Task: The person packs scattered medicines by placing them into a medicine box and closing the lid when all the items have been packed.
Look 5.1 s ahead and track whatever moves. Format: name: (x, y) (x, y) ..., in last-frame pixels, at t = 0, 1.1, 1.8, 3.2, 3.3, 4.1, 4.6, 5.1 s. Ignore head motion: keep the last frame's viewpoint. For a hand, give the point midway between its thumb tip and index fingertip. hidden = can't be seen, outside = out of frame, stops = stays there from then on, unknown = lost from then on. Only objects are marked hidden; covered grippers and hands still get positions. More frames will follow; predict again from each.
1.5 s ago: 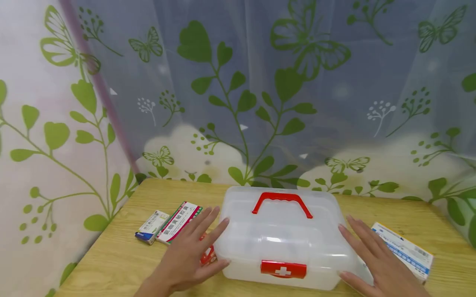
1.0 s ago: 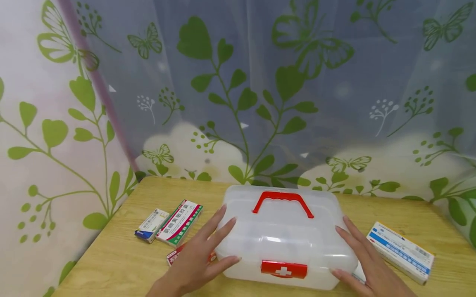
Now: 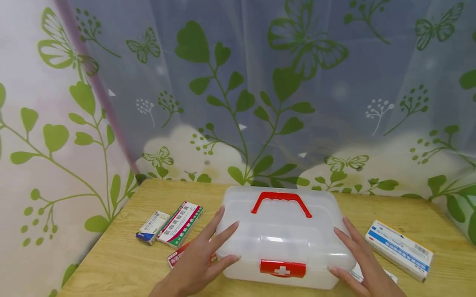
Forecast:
left hand: (237, 236) (235, 226) (234, 225) (228, 219) (227, 215) (217, 187) (220, 176) (222, 168)
right hand: (327, 242) (327, 241) (331, 239) (338, 226) (340, 222) (342, 190) (345, 170) (341, 163)

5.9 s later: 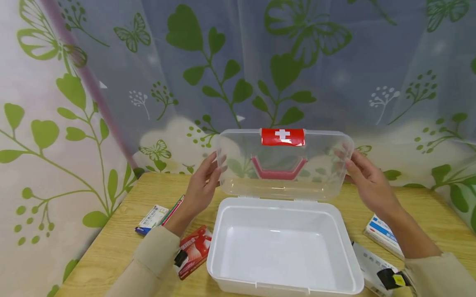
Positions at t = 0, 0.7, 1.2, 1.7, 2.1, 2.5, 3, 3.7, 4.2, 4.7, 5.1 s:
left hand: (222, 160) (227, 162) (229, 169) (229, 174) (229, 177) (228, 177) (228, 178) (227, 180) (229, 181) stops
right hand: (338, 153) (329, 165) (326, 171) (323, 177) (322, 180) (322, 180) (321, 180) stops

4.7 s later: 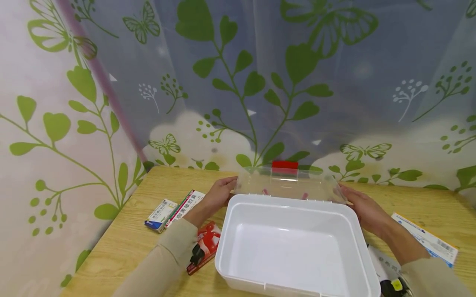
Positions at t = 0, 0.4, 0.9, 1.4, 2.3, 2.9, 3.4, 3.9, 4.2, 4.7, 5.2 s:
left hand: (239, 178) (241, 177) (240, 178) (240, 178) (227, 185) (227, 201) (227, 209) (231, 213) stops
right hand: (335, 184) (334, 183) (333, 183) (334, 183) (351, 193) (355, 209) (354, 219) (352, 222) stops

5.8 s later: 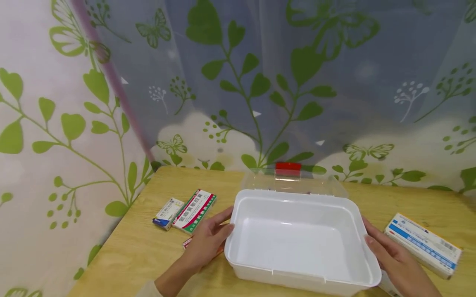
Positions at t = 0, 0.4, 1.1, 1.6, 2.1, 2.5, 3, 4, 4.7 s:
white medicine carton with blue and yellow stripes: (422, 245) (422, 245) (422, 245) (422, 245) (418, 246) (418, 247) (418, 246) (419, 239) (398, 209)
right hand: (356, 221) (357, 220) (358, 220) (395, 214) (401, 236) (401, 238) (400, 238) (401, 230) (379, 205)

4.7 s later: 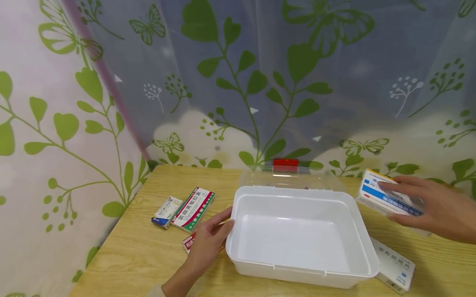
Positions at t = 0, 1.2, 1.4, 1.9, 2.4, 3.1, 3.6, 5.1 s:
white medicine carton with blue and yellow stripes: (395, 202) (289, 185) (283, 196) (273, 212) (268, 223) (267, 226) (265, 228) (265, 230)
right hand: (376, 198) (277, 190) (272, 199) (263, 211) (258, 222) (258, 227) stops

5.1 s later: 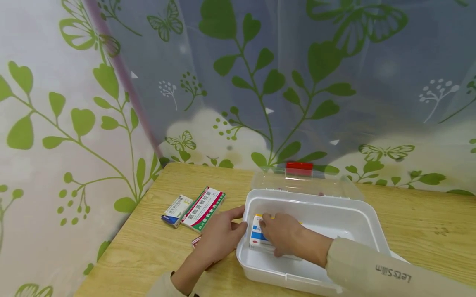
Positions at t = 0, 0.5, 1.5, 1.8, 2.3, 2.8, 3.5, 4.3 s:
white medicine carton with gray lettering: (400, 263) (400, 263) (400, 263) (400, 263) (429, 287) (427, 286) (436, 280) (439, 228)
right hand: (266, 234) (266, 235) (367, 210) (389, 241) (387, 264) (386, 267) (394, 255) (386, 211)

